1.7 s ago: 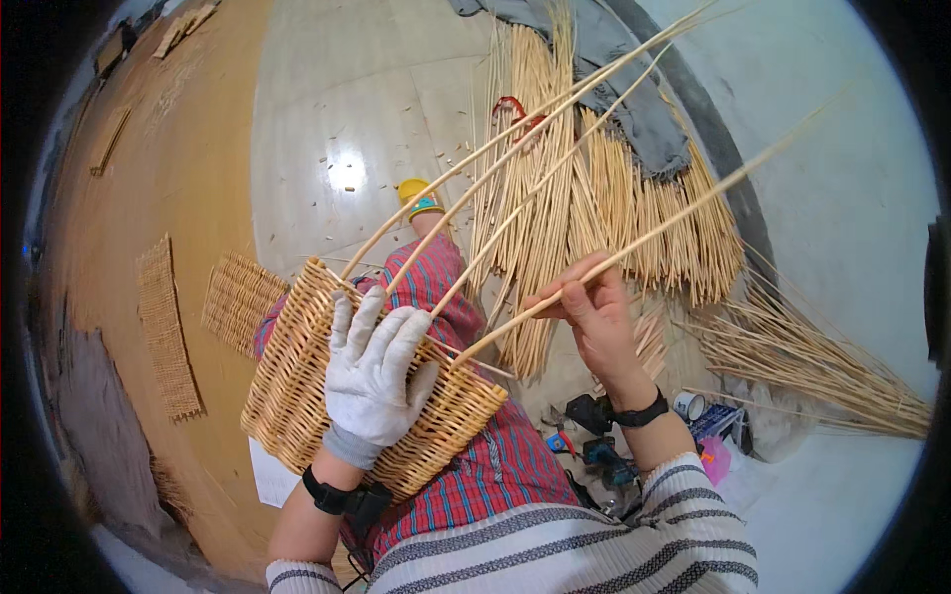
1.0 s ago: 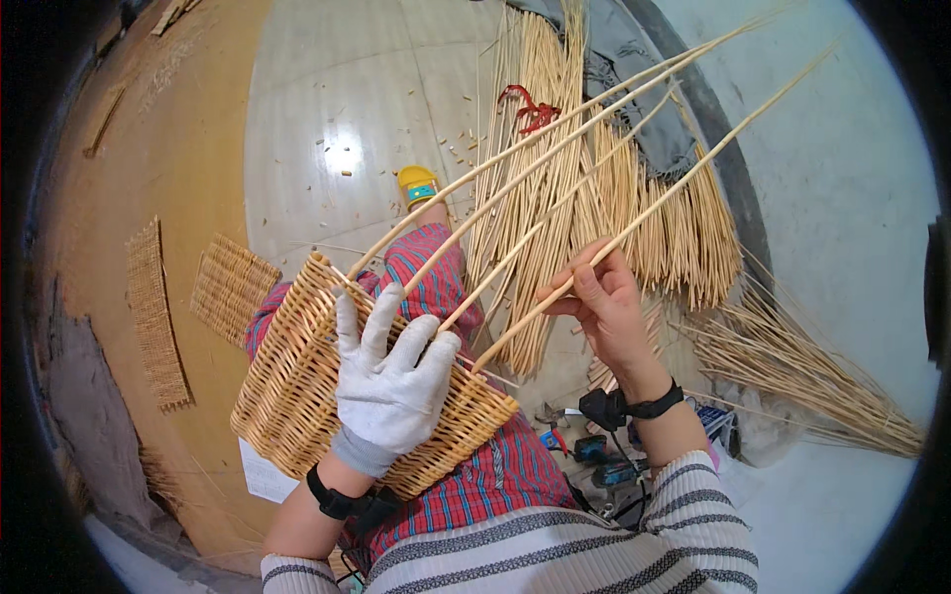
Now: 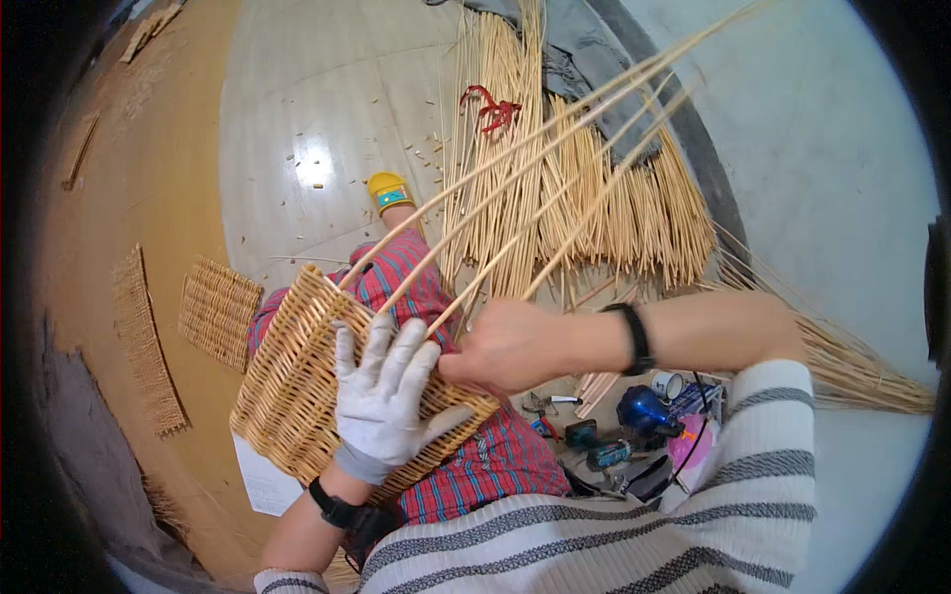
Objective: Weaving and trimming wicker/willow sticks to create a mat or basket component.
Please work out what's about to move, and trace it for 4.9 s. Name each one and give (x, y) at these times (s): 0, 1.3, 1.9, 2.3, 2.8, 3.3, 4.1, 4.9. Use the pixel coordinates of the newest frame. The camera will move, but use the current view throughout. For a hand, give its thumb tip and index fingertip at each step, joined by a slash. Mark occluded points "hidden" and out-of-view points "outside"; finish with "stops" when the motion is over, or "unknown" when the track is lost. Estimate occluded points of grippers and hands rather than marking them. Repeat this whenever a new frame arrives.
woven wicker panel: (345, 386) (322, 397) (298, 379) (290, 384) (306, 377) (308, 378) (310, 377) (313, 385)
long willow stick: (587, 220) (537, 232) (483, 218) (466, 225) (544, 163) (544, 158) (546, 170) (585, 169)
long willow stick: hidden hidden (561, 447) (582, 250) (563, 204) (570, 209) (575, 206) (601, 209)
left hand: (461, 407)/(423, 341) (485, 402)/(469, 361) (442, 372)/(417, 307) (407, 358)/(402, 329) (395, 370)/(410, 340) (410, 376)/(419, 346) (413, 374)/(422, 348) (449, 425)/(371, 346)
right hand: (475, 377)/(475, 365) (512, 302)/(513, 297) (556, 441)/(560, 421) (564, 256)/(560, 255) (505, 265)/(503, 265) (512, 259)/(509, 256) (507, 270)/(508, 268) (512, 325)/(504, 318)

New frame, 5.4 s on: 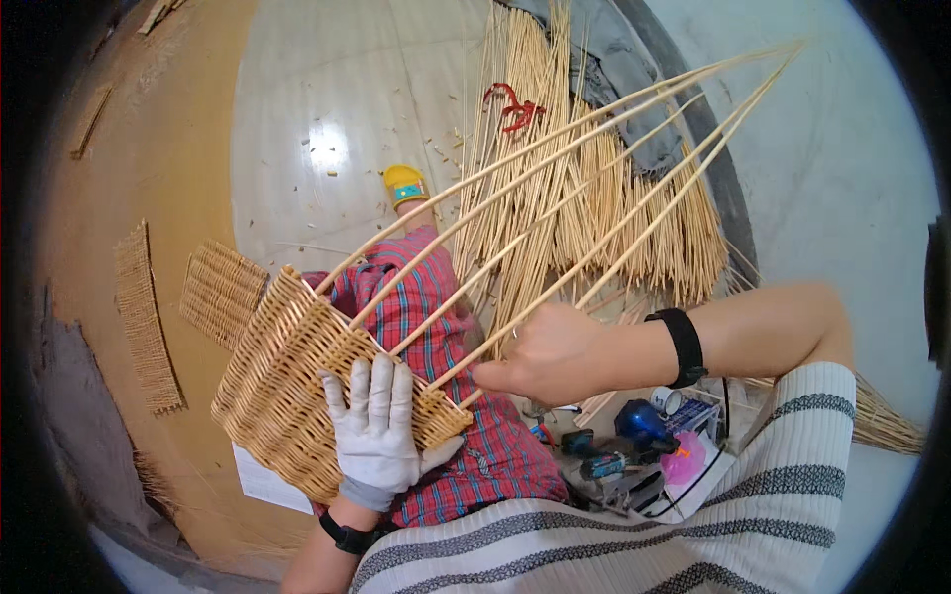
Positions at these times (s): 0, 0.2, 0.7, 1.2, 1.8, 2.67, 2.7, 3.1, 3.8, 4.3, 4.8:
woven wicker panel: (324, 389) (326, 389) (330, 387) (381, 433) (349, 425) (335, 447) (331, 448) (329, 433) (328, 435) (326, 423) (324, 413)
long willow stick: (617, 227) (614, 238) (595, 249) (491, 187) (430, 167) (327, 142) (324, 136) (354, 166) (350, 178) (348, 167) (352, 187)
long willow stick: (632, 248) (622, 260) (631, 354) (501, 200) (450, 174) (360, 134) (358, 127) (391, 171) (386, 169) (382, 167) (387, 184)
wooden-handled knife: hidden hidden hidden hidden hidden (497, 387) (488, 395) (497, 410) (484, 417) (469, 392) (468, 391)
left hand: (456, 440)/(393, 366) (457, 436)/(402, 364) (460, 433)/(399, 358) (450, 433)/(430, 363) (370, 352)/(361, 309) (397, 407)/(362, 334) (396, 409)/(360, 335) (402, 422)/(375, 337) (403, 425)/(394, 344) (403, 430)/(394, 353) (406, 430)/(399, 355)
right hand: (520, 379)/(513, 368) (495, 394)/(485, 383) (477, 405)/(504, 399) (565, 393)/(566, 391) (504, 422)/(505, 418) (508, 417)/(505, 387) (504, 421)/(500, 389) (515, 442)/(496, 400) (506, 445)/(472, 414) (521, 408)/(469, 398) (521, 393)/(467, 392)

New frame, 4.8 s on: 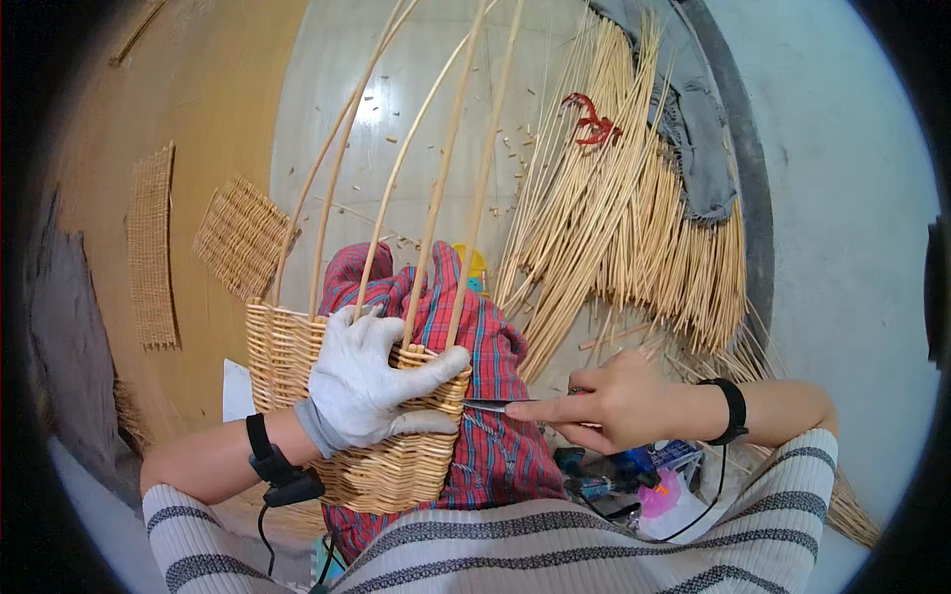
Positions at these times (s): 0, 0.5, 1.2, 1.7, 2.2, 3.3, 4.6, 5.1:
woven wicker panel: (360, 404) (358, 401) (362, 404) (369, 420) (369, 429) (383, 425) (384, 425) (391, 422)
long willow stick: (446, 163) (452, 165) (446, 173) (434, 163) (430, 153) (439, 115) (429, 112) (421, 105)
long willow stick: (486, 171) (491, 169) (488, 180) (466, 180) (452, 164) (443, 128) (434, 123) (424, 119)
wooden-handled knife: (520, 407) (513, 406) (503, 409) (486, 400) (516, 414) (510, 420) (502, 412) (502, 418)
left hand: (445, 436)/(461, 358) (447, 439)/(462, 361) (445, 433)/(463, 357) (446, 427)/(453, 348) (437, 416)/(437, 332) (438, 423)/(421, 332) (431, 415)/(410, 327) (435, 423)/(408, 330)
right hand: (571, 417)/(522, 409) (547, 433)/(507, 409) (549, 421)/(499, 413) (539, 414)/(480, 399) (530, 457)/(471, 392) (551, 264)/(542, 254) (532, 320)/(528, 317) (526, 316)/(532, 319)

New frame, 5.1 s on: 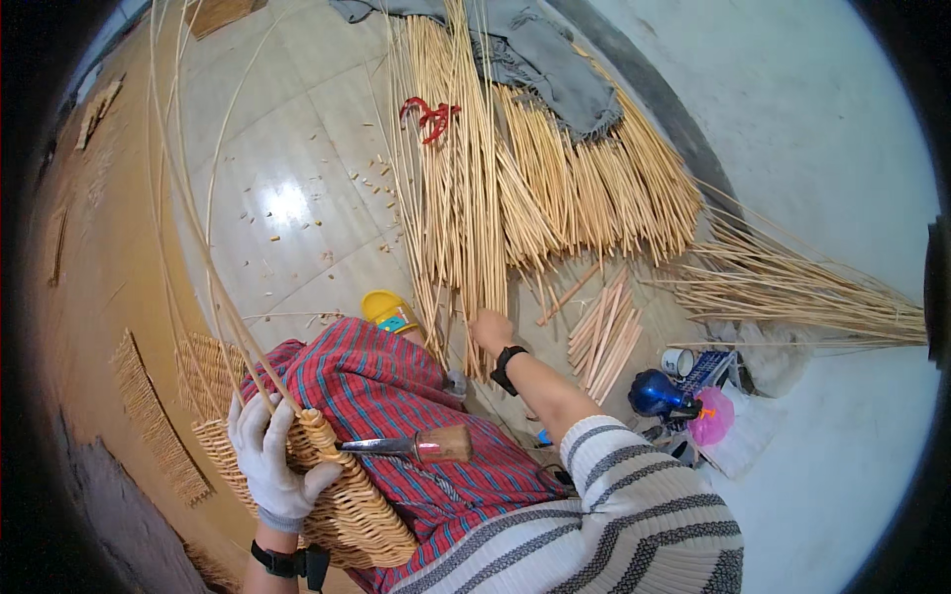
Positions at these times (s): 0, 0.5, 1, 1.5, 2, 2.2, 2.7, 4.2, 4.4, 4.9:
long willow stick: (196, 238) (220, 242) (210, 247) (224, 257) (220, 258) (231, 259) (212, 271) (223, 268) (233, 267) (244, 281)
long willow stick: (205, 245) (237, 244) (237, 245) (247, 248) (247, 250) (256, 247) (232, 264) (246, 259) (259, 267) (270, 281)
long willow stick: (484, 245) (575, 342) (577, 407) (570, 437) (538, 368) (570, 392) (542, 372) (539, 389) (543, 392) (532, 402)
wooden-handled knife: (410, 445) (425, 438) (418, 445) (414, 443) (394, 414) (426, 422) (501, 396) (443, 467) (433, 459) (419, 468)
left hand: (346, 472)/(285, 403) (350, 459)/(294, 397) (349, 456)/(282, 396) (357, 463)/(307, 392) (362, 468)/(308, 391) (365, 466)/(311, 392) (355, 460)/(301, 397) (374, 493)/(304, 407) (378, 492)/(312, 407) (376, 497)/(317, 414)
right hand: (471, 323)/(480, 322) (509, 435)/(519, 411) (499, 420)/(509, 412) (420, 433)/(402, 425) (407, 419)/(372, 410) (426, 452)/(405, 420) (499, 431)/(493, 397) (478, 482)/(435, 472) (480, 460)/(430, 466) (455, 473)/(415, 471)

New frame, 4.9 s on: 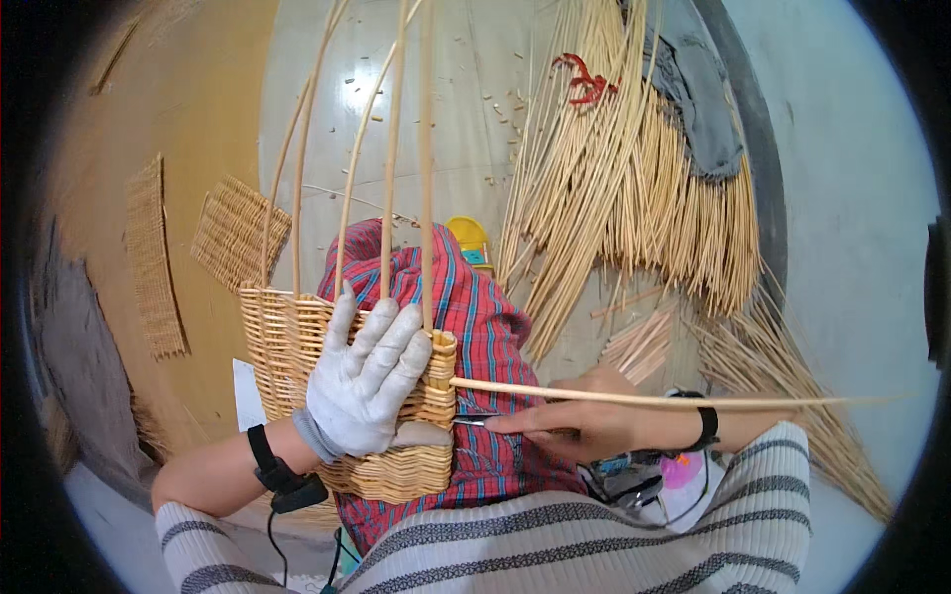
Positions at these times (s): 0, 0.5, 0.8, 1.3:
woven wicker panel: (354, 392) (367, 420) stops
long willow stick: (392, 148) (408, 116) (428, 108) (350, 152)
long willow stick: (426, 163) (432, 132) (456, 130) (377, 159)
long willow stick: (661, 401) (677, 405) (677, 404) (707, 290)
wooden-handled knife: (502, 423) (498, 427) (515, 432) (507, 389)
left hand: (444, 441)/(424, 335) (436, 437)/(405, 325) (421, 387)/(420, 322) (420, 421)/(392, 327)
right hand: (536, 439)/(498, 425) (534, 442)/(484, 434) (538, 461)/(476, 425) (564, 350)/(522, 353)

